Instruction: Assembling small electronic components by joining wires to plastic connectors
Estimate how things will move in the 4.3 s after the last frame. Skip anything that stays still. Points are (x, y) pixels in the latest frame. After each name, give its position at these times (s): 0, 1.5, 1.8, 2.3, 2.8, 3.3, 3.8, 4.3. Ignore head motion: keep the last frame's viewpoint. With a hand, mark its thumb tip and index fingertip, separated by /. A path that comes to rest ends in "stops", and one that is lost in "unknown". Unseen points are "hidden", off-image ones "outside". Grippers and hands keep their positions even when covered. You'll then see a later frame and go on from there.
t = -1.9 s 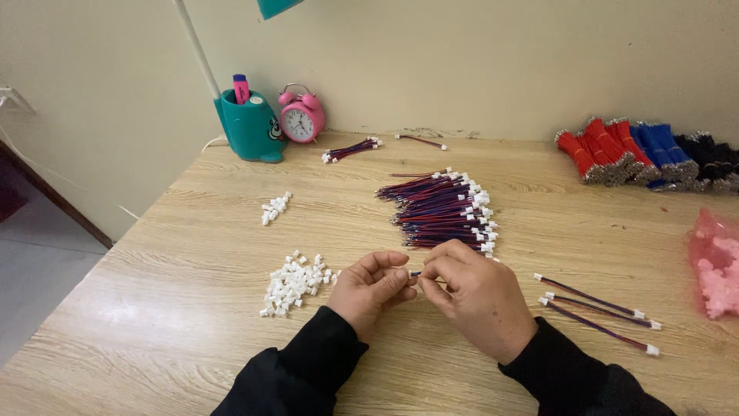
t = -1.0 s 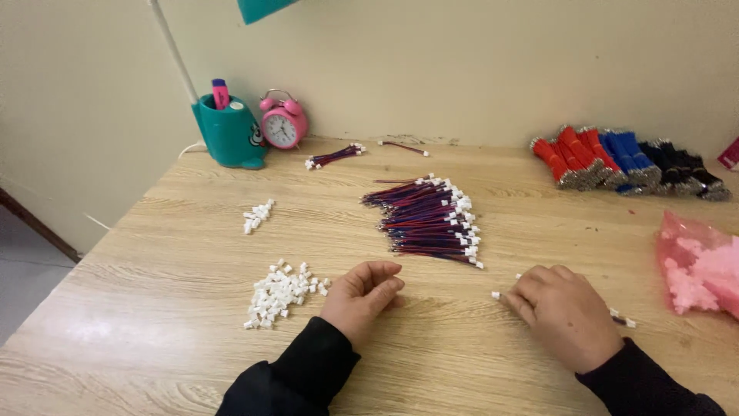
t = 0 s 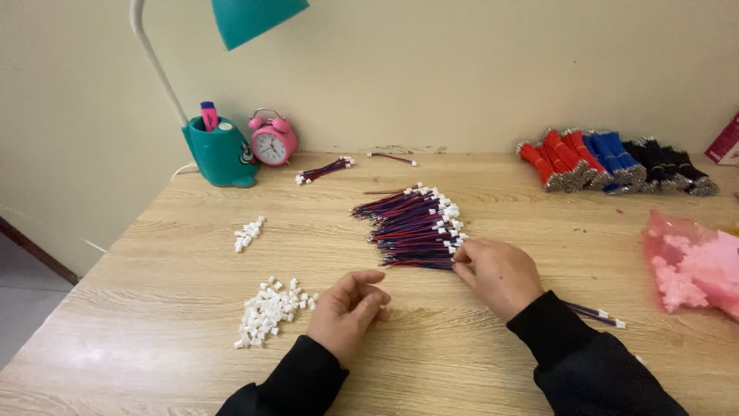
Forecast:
red and blue wire with white connector: (423, 265) (400, 275) (374, 299) (408, 279) (410, 298) (435, 292) (425, 293) (431, 298)
left hand: (381, 295)/(383, 279) (382, 289)/(374, 270) (395, 299)/(396, 297) (373, 291)/(379, 291) (390, 303)/(391, 310) (380, 289)/(384, 289) (383, 292)/(384, 299) (381, 290)/(381, 290)
right hand: (457, 267)/(462, 266) (432, 271)/(426, 261) (404, 297)/(394, 287) (448, 276)/(433, 262) (397, 303)/(399, 288) (408, 292)/(415, 300) (404, 292)/(408, 293) (405, 296)/(406, 305)

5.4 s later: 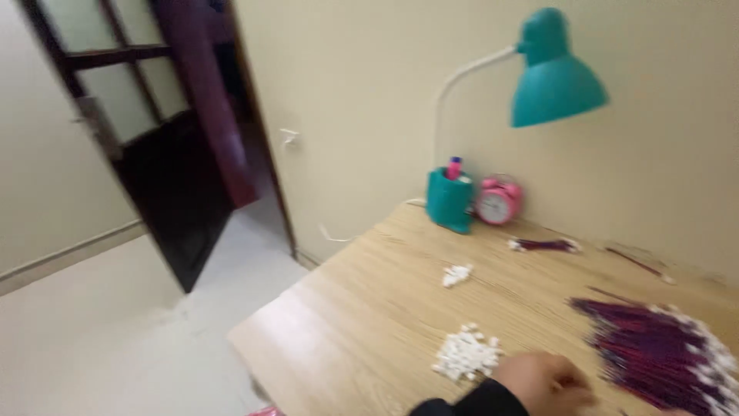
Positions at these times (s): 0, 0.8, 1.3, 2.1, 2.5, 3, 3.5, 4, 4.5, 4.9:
red and blue wire with white connector: hidden (608, 410) outside outside stops
small white plastic connector: hidden (536, 370) (555, 382) (563, 391) stops
left hand: (584, 398)/(581, 390) (533, 373)/(532, 353) (550, 382)/(554, 363) (556, 390)/(560, 384) (561, 393)/(561, 394) (565, 394)/(563, 395) (563, 390)/(563, 397) (561, 390)/(561, 393) (560, 389)/(561, 392) (556, 389)/(561, 383)
right hand: (582, 384)/(586, 392) (566, 388)/(567, 402) (583, 401)/(587, 414) (589, 403)/outside (586, 404)/(589, 415) (587, 408)/outside (589, 409)/outside (594, 402)/outside (595, 406)/outside (591, 406)/outside

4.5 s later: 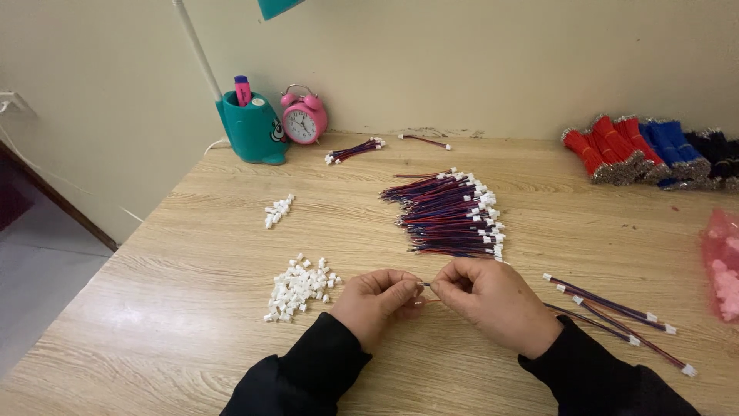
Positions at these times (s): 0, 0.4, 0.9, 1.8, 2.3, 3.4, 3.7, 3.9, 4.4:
red and blue wire with white connector: (464, 292) (465, 294) (465, 293) (466, 298) (463, 294) (463, 295) (463, 296) (460, 296) (562, 317)
small white plastic connector: (418, 283) (415, 285) (416, 285) (420, 291) (415, 284) (415, 285) (416, 285) (414, 285) (507, 296)
right hand: (437, 287)/(443, 299) (434, 288)/(438, 298) (435, 288)/(441, 299) (433, 288)/(434, 300) (426, 287)/(425, 290) (432, 289)/(441, 295) (426, 290)/(432, 296) (426, 293)/(429, 296) (517, 305)/(530, 310)

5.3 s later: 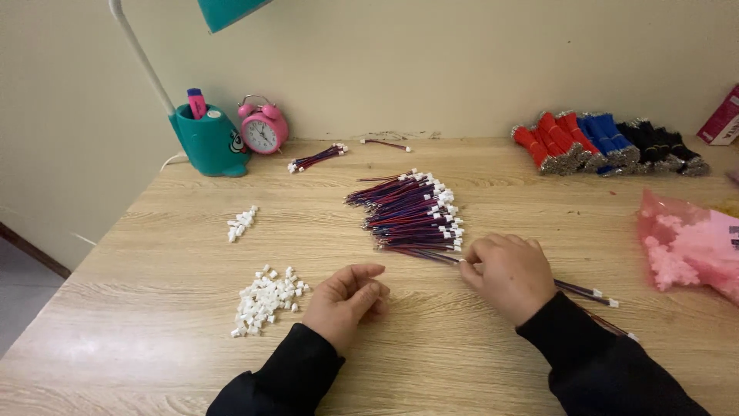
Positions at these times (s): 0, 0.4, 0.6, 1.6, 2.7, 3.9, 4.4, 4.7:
red and blue wire with white connector: (423, 253) (410, 253) (381, 279) (402, 288) (412, 275) stops
left hand: (375, 283)/(378, 269) (363, 274)/(364, 252) (389, 281)/(378, 248) (395, 293)/(397, 292) (364, 266)/(378, 269) (382, 278)/(381, 277) (372, 269)/(376, 269) (370, 268)/(376, 268)
right hand: (463, 263)/(476, 269) (452, 257)/(464, 262) (413, 280)/(427, 278) (414, 288)/(410, 282) (398, 273)/(400, 280) (389, 281)/(390, 291) (392, 277)/(397, 291) (391, 279)/(396, 292)

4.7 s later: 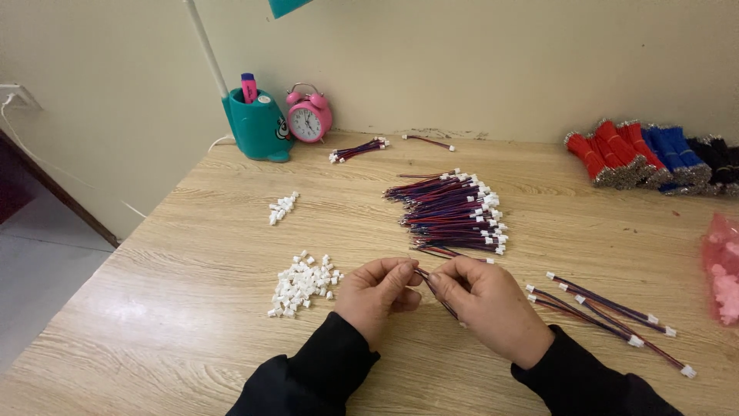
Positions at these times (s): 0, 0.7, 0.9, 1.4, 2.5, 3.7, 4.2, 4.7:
red and blue wire with white connector: (456, 282) (453, 279) (453, 279) (453, 274) (452, 281) (431, 254) (431, 255) (440, 272)
left hand: (408, 265)/(414, 266) (412, 269)/(416, 271) (410, 269)/(414, 271) (408, 271)/(413, 272) (401, 265)/(403, 270) (379, 251)/(385, 258) (382, 253)/(384, 260) (393, 260)/(396, 270)
right hand: (431, 279)/(434, 293) (431, 280)/(431, 290) (434, 280)/(435, 292) (441, 274)/(444, 285) (447, 283)/(442, 282) (475, 252)/(475, 238) (479, 251)/(480, 238) (444, 266)/(442, 262)

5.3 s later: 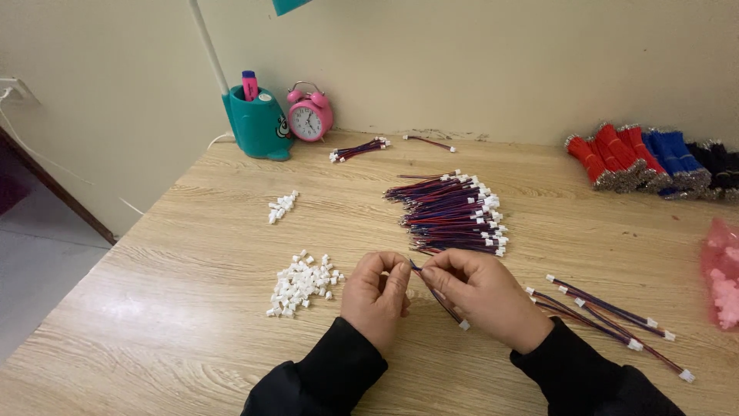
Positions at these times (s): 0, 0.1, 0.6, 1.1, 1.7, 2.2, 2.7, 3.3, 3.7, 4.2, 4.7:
left hand: (405, 263)/(406, 270) (406, 263)/(406, 271) (404, 262)/(408, 268) (388, 261)/(393, 256) (348, 270)/(344, 271) (399, 277)/(400, 272) (408, 278)/(410, 279) stops
right hand: (423, 272)/(424, 283) (423, 272)/(424, 283) (424, 269)/(425, 281) (440, 261)/(439, 272) (424, 285)/(429, 300) (428, 278)/(435, 291) (426, 279)/(434, 292) (424, 283)/(430, 295) (425, 285)/(431, 295) (428, 286)/(429, 295) (427, 279)/(431, 292)

